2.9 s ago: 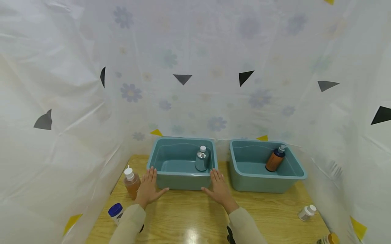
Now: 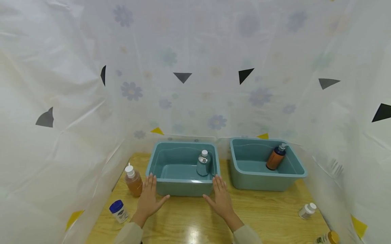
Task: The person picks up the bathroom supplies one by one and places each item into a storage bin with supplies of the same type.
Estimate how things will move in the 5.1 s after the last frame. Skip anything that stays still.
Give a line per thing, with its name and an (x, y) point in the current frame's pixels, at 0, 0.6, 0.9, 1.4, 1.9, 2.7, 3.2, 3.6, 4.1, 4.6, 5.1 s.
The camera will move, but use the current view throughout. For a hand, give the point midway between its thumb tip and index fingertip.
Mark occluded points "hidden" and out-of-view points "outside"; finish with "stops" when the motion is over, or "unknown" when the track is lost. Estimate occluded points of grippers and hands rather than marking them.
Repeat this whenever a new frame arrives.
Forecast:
teal plastic storage bin: (184, 168) (183, 171) (184, 172) (184, 173) (185, 174) (184, 176) (186, 179) stops
left hand: (164, 186) (164, 188) (164, 189) (163, 191) (161, 191) (161, 194) (161, 197) stops
right hand: (210, 187) (211, 189) (211, 190) (212, 192) (213, 194) (214, 197) (215, 200) (216, 201) (217, 200) (211, 186) (209, 182)

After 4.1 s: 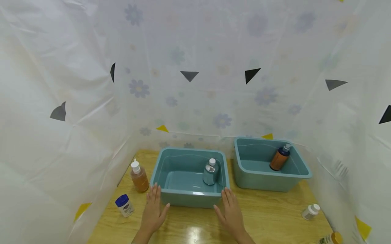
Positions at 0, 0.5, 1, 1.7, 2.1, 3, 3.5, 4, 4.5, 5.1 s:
left hand: (166, 195) (166, 195) (166, 195) (158, 187) (144, 187) (130, 195) (127, 197) (125, 198) (125, 200) (130, 197)
right hand: (221, 198) (215, 184) (213, 179) stops

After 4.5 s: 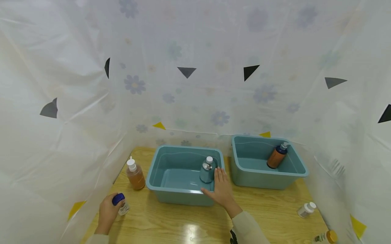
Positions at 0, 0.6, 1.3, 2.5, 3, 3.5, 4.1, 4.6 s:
white jar with blue lid: (121, 204) (125, 203) (130, 198) (131, 188) (134, 183) (133, 177) (138, 169) (145, 166)
left hand: (120, 198) (126, 195) (130, 190) (132, 181) (134, 175) (133, 168) (138, 160) (146, 156)

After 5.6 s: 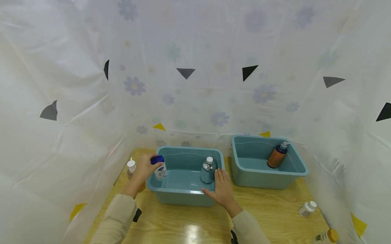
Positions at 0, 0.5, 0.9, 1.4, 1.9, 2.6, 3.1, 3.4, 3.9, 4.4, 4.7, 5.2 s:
white jar with blue lid: (159, 167) (164, 171) (166, 174) (166, 177) (169, 178) stops
left hand: (162, 159) (167, 164) (170, 169) (170, 173) (173, 174) (174, 176) (172, 177) (171, 177) (171, 171) (164, 166) (161, 163) (152, 161)

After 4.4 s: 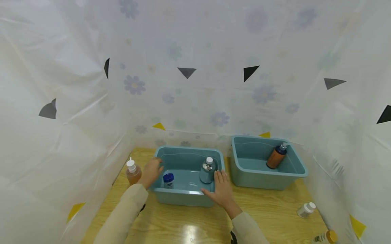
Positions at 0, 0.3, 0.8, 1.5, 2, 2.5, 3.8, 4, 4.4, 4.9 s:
amber soap bottle with white pump: (134, 174) (134, 174) (134, 174) (134, 174) (138, 177) (140, 176) (139, 176) (139, 176) (140, 179) (138, 181)
left hand: (164, 166) (161, 163) (151, 161) (139, 161) (133, 164) (133, 167) (135, 169) (134, 170) stops

